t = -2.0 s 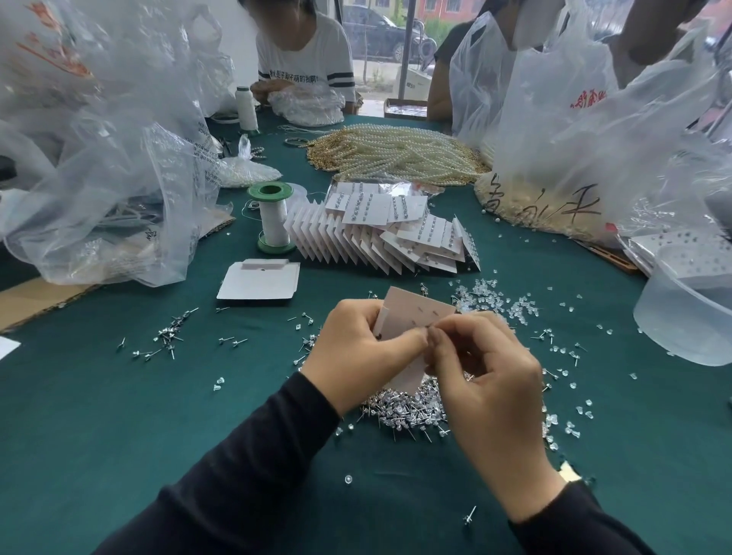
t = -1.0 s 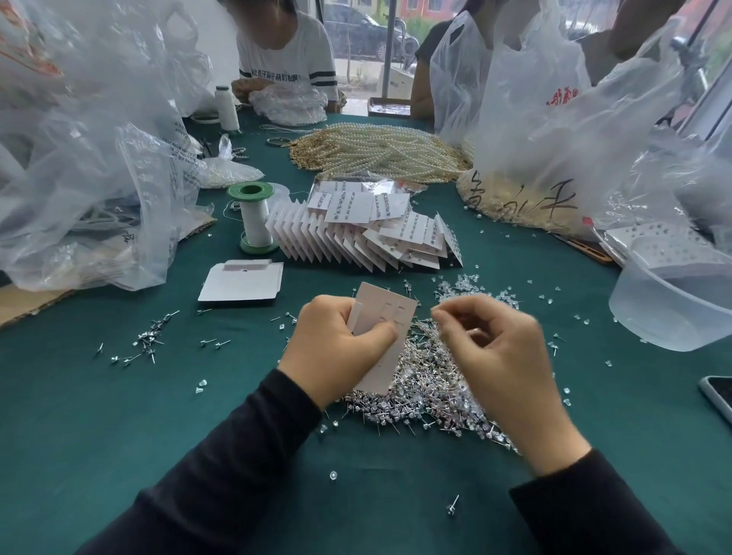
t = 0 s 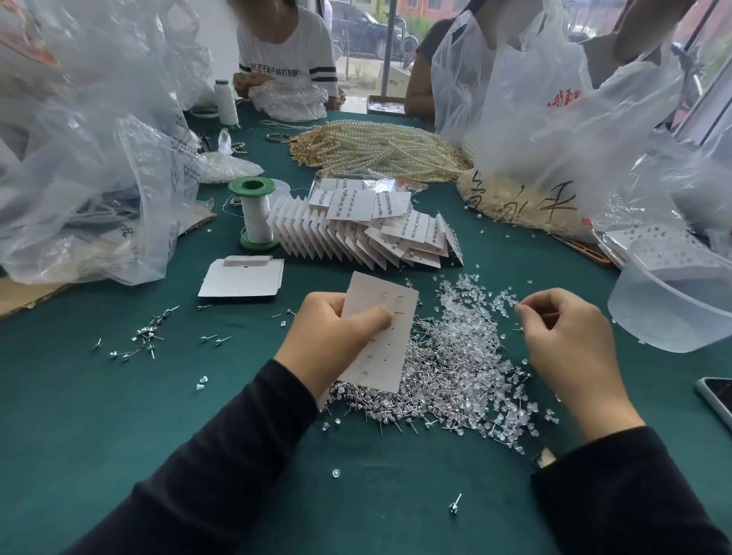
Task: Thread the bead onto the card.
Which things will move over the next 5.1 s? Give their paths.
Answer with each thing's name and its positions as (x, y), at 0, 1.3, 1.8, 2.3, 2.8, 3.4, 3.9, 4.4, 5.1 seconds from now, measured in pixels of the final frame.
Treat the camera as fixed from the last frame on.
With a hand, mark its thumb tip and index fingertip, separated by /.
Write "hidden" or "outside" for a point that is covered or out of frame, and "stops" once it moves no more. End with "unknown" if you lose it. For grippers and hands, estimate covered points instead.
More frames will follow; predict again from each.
white earring display card: (376, 332) (384, 342) (384, 343) (384, 342) (383, 343) (385, 347) (410, 337) (465, 325) (460, 332)
clear plastic earring back: (518, 304) (406, 321) hidden hidden hidden hidden hidden hidden hidden
left hand: (389, 313)/(395, 326) (400, 322)/(390, 340) (402, 324)/(384, 342) (396, 326)/(382, 341) (396, 327)/(379, 344) (400, 331)/(386, 346) (372, 259)/(388, 322) (294, 301)/(299, 295) (345, 299)/(343, 299)
right hand: (516, 303)/(513, 309) (405, 325)/(428, 282) (406, 328)/(409, 296) (409, 329)/(406, 327) (407, 328)/(402, 330) (408, 332)/(403, 332) (428, 315)/(424, 317) (444, 334)/(442, 303) (445, 332)/(431, 311)

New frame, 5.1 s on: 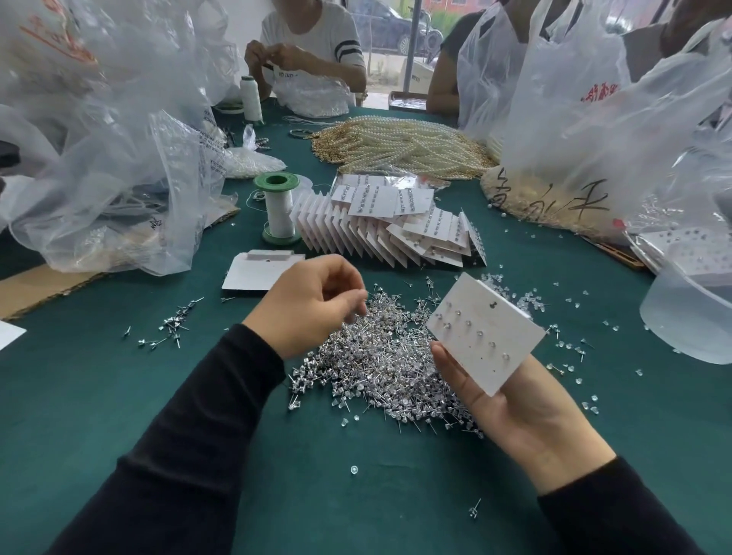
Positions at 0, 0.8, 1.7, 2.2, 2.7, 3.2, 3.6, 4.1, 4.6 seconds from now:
white earring display card: (485, 333) (482, 334) (476, 341) (478, 331) (474, 318) (450, 304) (453, 306) (412, 303) (419, 311)
left hand: (366, 295)/(364, 295) (327, 274)/(288, 314) (453, 326)/(433, 326) (437, 333)/(438, 323) (430, 319)/(434, 321) (427, 323)/(434, 329) (453, 316)/(449, 342) (397, 296)/(390, 335) (406, 301)/(391, 340)
right hand: (468, 333)/(455, 310) (469, 335)/(454, 312) (454, 335)/(437, 318) (458, 336)/(452, 324) (438, 336)/(430, 330) (442, 325)/(443, 320) (448, 326)/(443, 323) (583, 355)/(577, 350) (563, 325)/(562, 326)

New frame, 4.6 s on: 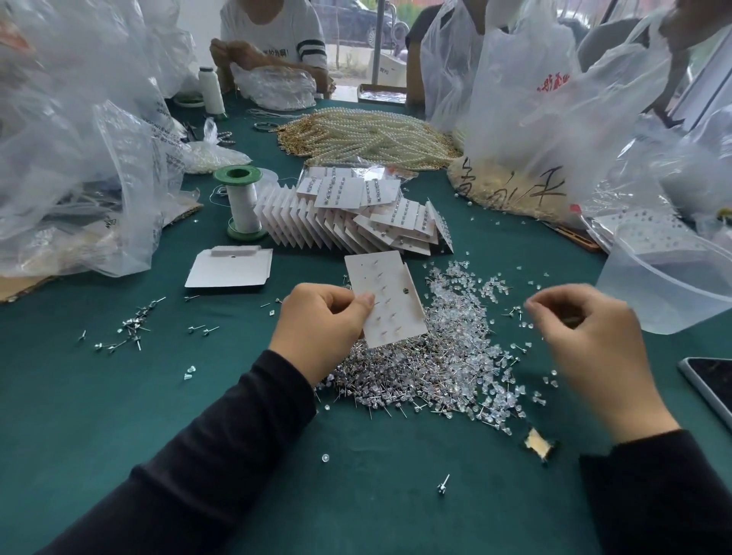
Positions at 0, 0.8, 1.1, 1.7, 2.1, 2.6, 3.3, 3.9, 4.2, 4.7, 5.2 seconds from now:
white earring display card: (385, 299) (389, 309) (391, 311) (391, 310) (393, 312) (426, 298) (427, 310) (426, 312) stops
clear plastic earring back: (526, 303) (387, 314) (387, 316) (391, 317) hidden hidden hidden hidden hidden hidden hidden
left hand: (373, 289)/(360, 329) (380, 299)/(354, 341) (381, 302)/(356, 343) (381, 295)/(361, 335) (382, 300)/(358, 342) (273, 285)/(280, 283) (292, 325)/(289, 328) (283, 322)/(280, 327) (308, 336)/(301, 331) (259, 323)/(266, 327) (280, 332)/(287, 332)
right hand: (523, 306)/(521, 306) (393, 315)/(389, 314) (390, 317)/(386, 316) (390, 318)/(387, 321) (389, 321)/(383, 323) (444, 300)/(433, 297) (449, 312)/(411, 293) (446, 308)/(417, 293) (454, 316)/(413, 294) (466, 323)/(416, 296) (465, 326)/(417, 298)

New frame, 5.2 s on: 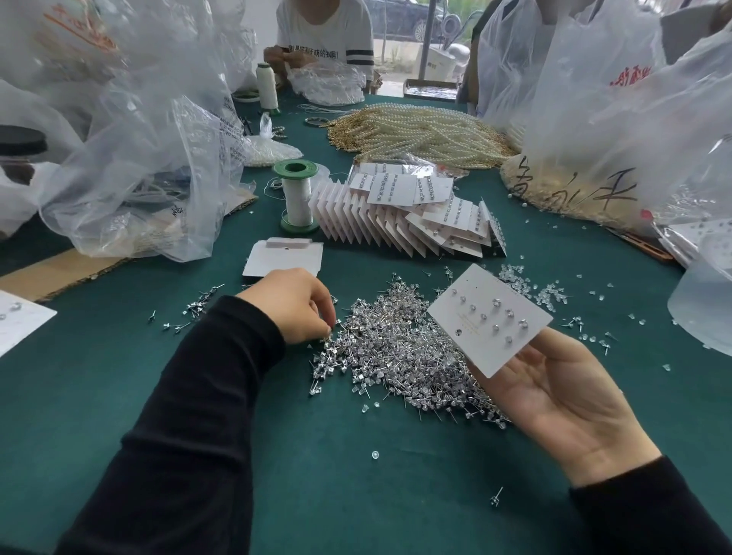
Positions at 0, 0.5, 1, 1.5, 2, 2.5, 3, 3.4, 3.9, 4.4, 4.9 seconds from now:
white earring display card: (489, 319) (488, 321) (489, 321) (490, 320) (443, 329) (441, 335) (456, 315) (446, 319) (411, 309) (421, 319) (428, 335)
clear plastic earring back: hidden hidden hidden hidden hidden hidden hidden hidden hidden (589, 334) (508, 327)
left hand: (330, 326)/(337, 326) (325, 345)/(329, 331) (304, 317)/(311, 309) (338, 323)/(344, 320) (455, 298)/(448, 296) (454, 306)/(448, 301) (474, 301)/(460, 314) (445, 313)/(452, 313) (391, 297)/(408, 306) (401, 304)/(414, 312) (418, 320)/(428, 329)
right hand: (544, 337)/(480, 301) (545, 336)/(478, 303) (541, 334)/(478, 302) (530, 328)/(479, 303) (464, 326)/(424, 311) (451, 336)/(427, 322) (459, 327)/(445, 334) (439, 331)/(436, 331) (596, 356)/(576, 352) (589, 337)/(585, 336) (436, 317)/(436, 321)

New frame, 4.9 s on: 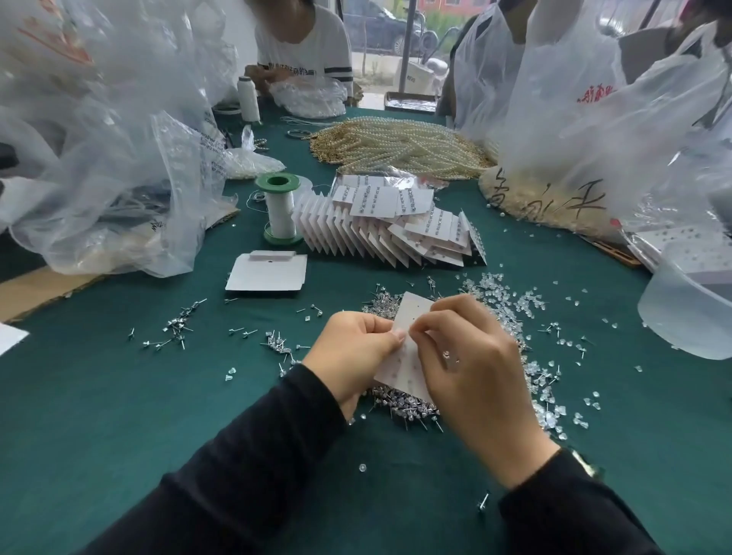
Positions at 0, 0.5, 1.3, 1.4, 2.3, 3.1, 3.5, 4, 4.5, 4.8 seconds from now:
white earring display card: (412, 346) (412, 348) (413, 349) (413, 349) (405, 351) (415, 350) (414, 345) (412, 345) (427, 328) (429, 328)
clear plastic earring back: (489, 335) (408, 331) (414, 334) (414, 332) (405, 336) hidden hidden hidden hidden hidden
left hand: (402, 331)/(412, 339) (401, 327)/(408, 333) (403, 326)/(412, 335) (403, 326)/(411, 335) (400, 328)/(407, 334) (410, 316)/(409, 349) (403, 315)/(384, 357) (402, 316)/(377, 354) (347, 292)/(345, 303) (301, 347)/(299, 345)
right hand: (419, 328)/(419, 332) (418, 331)/(417, 332) (418, 335)/(419, 336) (419, 335)/(419, 336) (410, 340)/(410, 342) (423, 330)/(421, 330) (422, 331)/(417, 333) (417, 331)/(411, 334) (436, 316)/(431, 314) (433, 317)/(429, 315)

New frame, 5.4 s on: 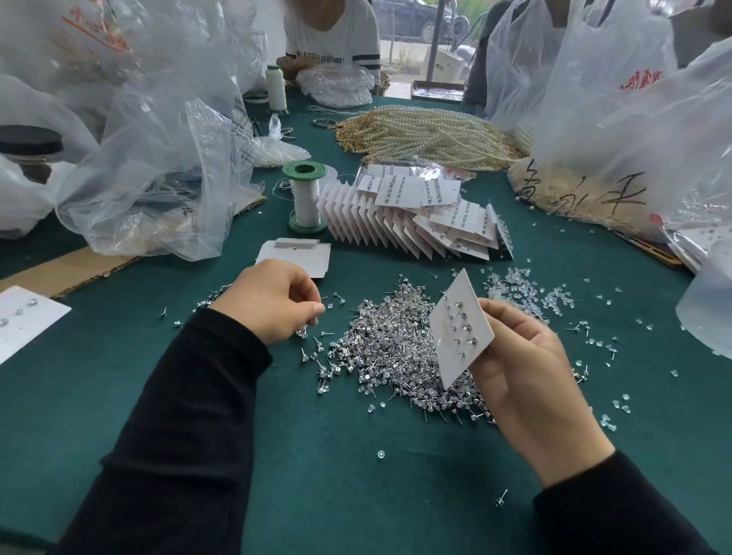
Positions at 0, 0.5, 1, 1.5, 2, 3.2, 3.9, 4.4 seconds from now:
white earring display card: (461, 327) (439, 334) (435, 345) (446, 320) (423, 324) (424, 350) (421, 352) (418, 352)
left hand: (324, 304)/(323, 309) (436, 300)/(435, 290) (437, 294)/(435, 292) (471, 322)/(458, 300) (399, 298)/(414, 301) (415, 319)/(419, 335) (417, 324)/(414, 341) (409, 322)/(411, 344)
right hand: (467, 318)/(458, 314) (443, 326)/(423, 309) (439, 324)/(411, 313) (446, 320)/(446, 311) (519, 308)/(520, 281) (432, 321)/(430, 322) (429, 324)/(426, 325) (429, 322)/(424, 326)

